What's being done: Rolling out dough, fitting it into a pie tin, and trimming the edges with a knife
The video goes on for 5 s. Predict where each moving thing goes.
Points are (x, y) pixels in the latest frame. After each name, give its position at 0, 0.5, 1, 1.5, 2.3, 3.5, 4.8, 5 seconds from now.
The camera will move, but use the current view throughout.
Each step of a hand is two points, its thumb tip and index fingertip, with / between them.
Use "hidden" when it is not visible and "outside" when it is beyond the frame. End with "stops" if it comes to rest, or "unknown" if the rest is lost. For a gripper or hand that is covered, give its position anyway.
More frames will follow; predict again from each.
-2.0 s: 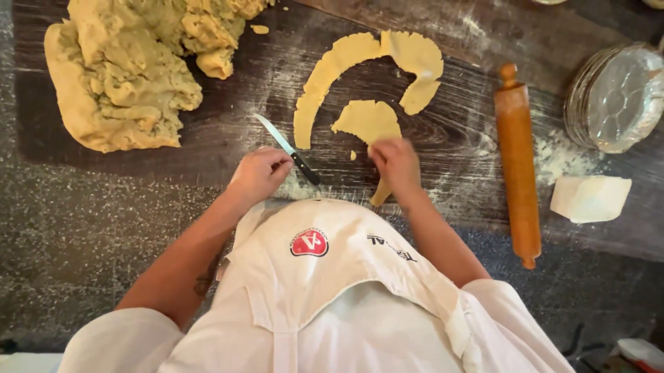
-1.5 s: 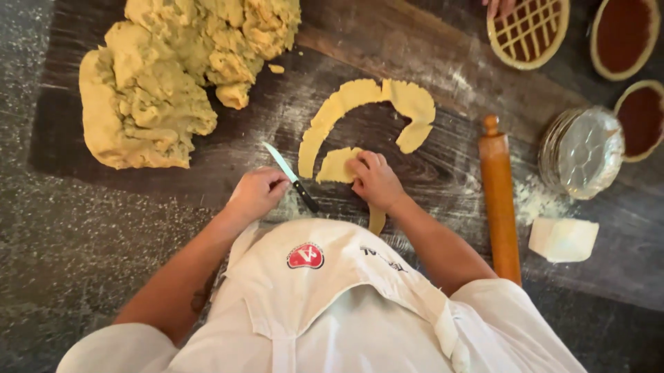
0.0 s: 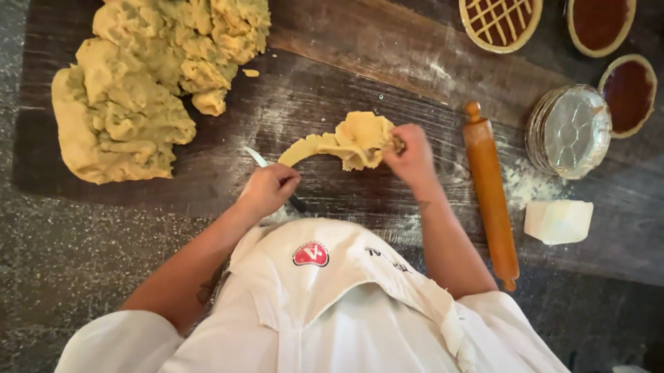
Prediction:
yellow dough portion: (355, 142) (344, 134) (329, 133) (329, 128) (374, 158) (383, 160) (408, 165) (376, 181)
left hand: (299, 180)/(299, 175) (293, 179)/(292, 177) (269, 188)/(267, 189) (258, 191)/(259, 186) (300, 175)/(301, 173) (159, 118)/(137, 94) (415, 180)/(409, 149) (380, 195)/(378, 166)
right hand: (388, 150)/(396, 130) (338, 140)/(349, 118) (302, 146)/(314, 119) (325, 133)/(326, 112) (352, 161)/(360, 140) (363, 167)/(372, 143) (436, 137)/(413, 123) (384, 170)/(378, 156)

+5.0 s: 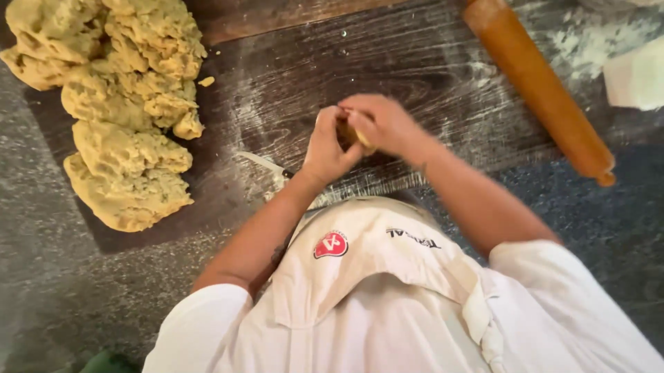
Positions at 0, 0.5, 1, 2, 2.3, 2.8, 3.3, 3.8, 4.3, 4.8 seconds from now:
yellow dough portion: (355, 133) (372, 119) (373, 120) (363, 110) (362, 115) (362, 117) (366, 121) (381, 104) (378, 101) (313, 87)
small dough chunk: (187, 125) (187, 125) (187, 125) (178, 102) (217, 120) (222, 73) (265, 95) hidden hidden hidden
left hand: (366, 146)/(350, 117) (367, 155)/(375, 113) (363, 137)/(366, 86) (188, 92)/(165, 78) (222, 130)/(204, 116) (231, 78)/(208, 69) (272, 98)/(259, 86) (406, 135)/(404, 106) (398, 97)/(387, 74) (333, 111)/(327, 68)
right hand: (353, 119)/(342, 106) (358, 145)/(361, 124) (365, 108)/(371, 101) (370, 102)/(372, 94) (367, 107)/(369, 99) (365, 107)/(368, 100) (382, 101)/(378, 92) (433, 156)/(434, 149) (421, 77)/(396, 90) (287, 90)/(285, 65)

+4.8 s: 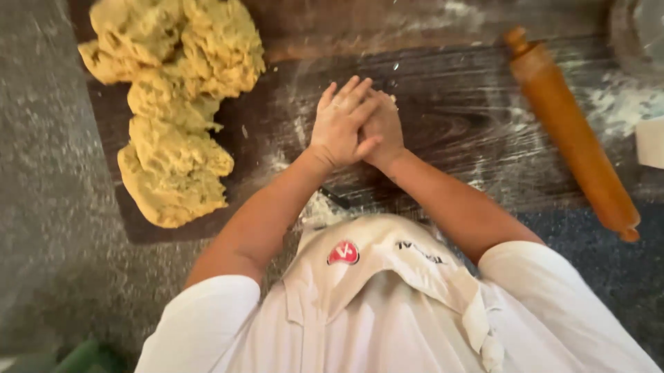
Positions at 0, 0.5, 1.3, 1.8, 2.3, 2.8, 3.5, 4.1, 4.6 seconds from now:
yellow dough portion: (365, 120) (356, 95) (356, 111) (354, 111) (350, 115) (360, 125) (360, 119) (361, 153) (357, 152)
left hand: (382, 144)/(379, 105) (382, 120)/(385, 81) (386, 111)/(382, 73) (379, 98)/(377, 60) (377, 142)/(370, 90) (380, 134)/(371, 86) (374, 99)/(362, 56) (378, 202)/(373, 147) (377, 193)/(376, 147)
right hand: (340, 120)/(341, 98) (347, 103)/(347, 83) (356, 96)/(362, 71) (352, 83)/(360, 54) (344, 116)/(351, 84) (352, 126)/(359, 96) (352, 101)/(352, 68) (357, 189)/(361, 144) (355, 183)/(360, 147)

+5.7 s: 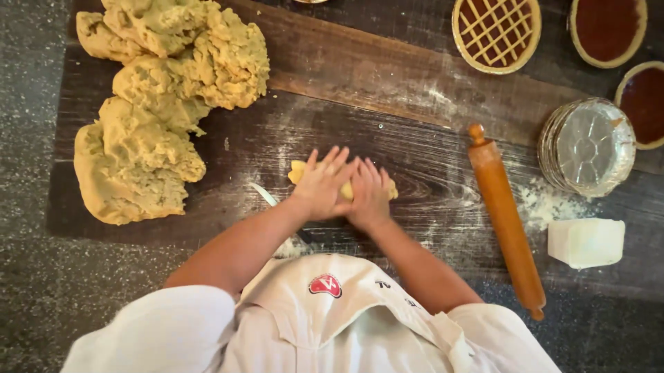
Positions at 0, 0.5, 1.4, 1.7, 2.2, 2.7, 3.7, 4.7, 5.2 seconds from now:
yellow dough portion: (343, 182) (344, 176) (344, 174) (344, 177) (343, 174) (327, 161) (334, 158) (322, 158) (313, 176)
left hand: (355, 213)/(359, 163) (359, 196)/(356, 150) (355, 200)/(355, 152) (355, 191)/(350, 149) (282, 179)/(277, 164) (266, 205)/(264, 196) (252, 201)/(252, 194) (340, 137)/(336, 104) (324, 235)/(330, 183)
right hand: (332, 210)/(351, 167) (336, 186)/(352, 152) (337, 185)/(351, 155) (344, 187)/(356, 156) (381, 181)/(390, 170) (330, 167)/(344, 146) (341, 138)/(354, 123) (333, 128)/(339, 102) (312, 223)/(326, 179)

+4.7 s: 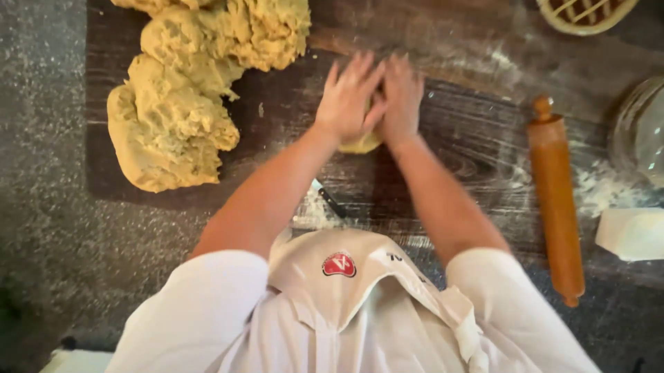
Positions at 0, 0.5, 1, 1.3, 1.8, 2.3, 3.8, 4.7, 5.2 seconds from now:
yellow dough portion: (363, 126) (353, 146) (363, 140) (367, 137) (363, 129) (381, 128) (358, 154) (354, 140) (363, 159)
black-handled knife: (320, 190) (320, 190) (320, 190) (324, 189) (486, 179) stops
left hand: (388, 104)/(386, 64) (362, 211)/(372, 156) (359, 175)/(376, 120) (346, 167)/(376, 127) (350, 164)/(362, 110) (381, 159)/(370, 108) (348, 187)/(343, 146) (372, 183)/(378, 129) (359, 159)/(351, 125)
right hand: (376, 91)/(386, 61) (347, 196)/(366, 149) (366, 146)/(378, 123) (337, 213)/(343, 199) (495, 208)/(511, 199) (654, 237)/outside (406, 127)/(389, 114) (361, 175)/(372, 131) (376, 171)/(388, 141)

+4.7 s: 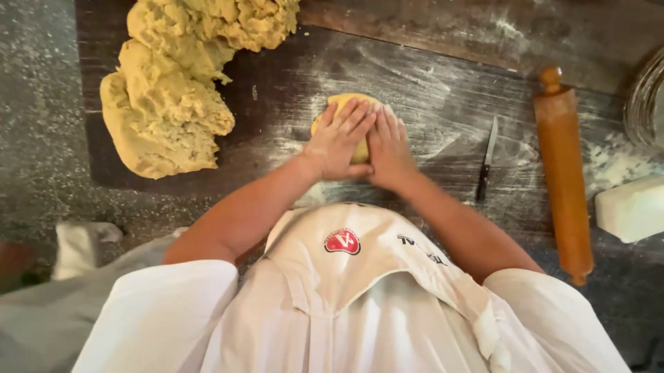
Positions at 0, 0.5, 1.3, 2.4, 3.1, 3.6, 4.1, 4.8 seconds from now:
yellow dough portion: (351, 130) (360, 149) (390, 152) (390, 140) (396, 142) (396, 146) (395, 146) (395, 141)
black-handled knife: (488, 159) (488, 159) (488, 159) (481, 159) (597, 142) stops
left hand: (370, 172)/(374, 118) (355, 149)/(346, 115) (407, 167)/(410, 126) (402, 184)/(423, 146) (402, 183)/(420, 148) (405, 180)/(420, 147) (411, 174)/(427, 138) (346, 165)/(350, 154)
right hand: (359, 164)/(368, 120) (374, 160)/(385, 129) (381, 162)/(385, 137) (470, 189)/(484, 178) (632, 182)/(636, 178) (616, 197)/(622, 199) (621, 204)/(608, 189) (420, 130)/(429, 101)

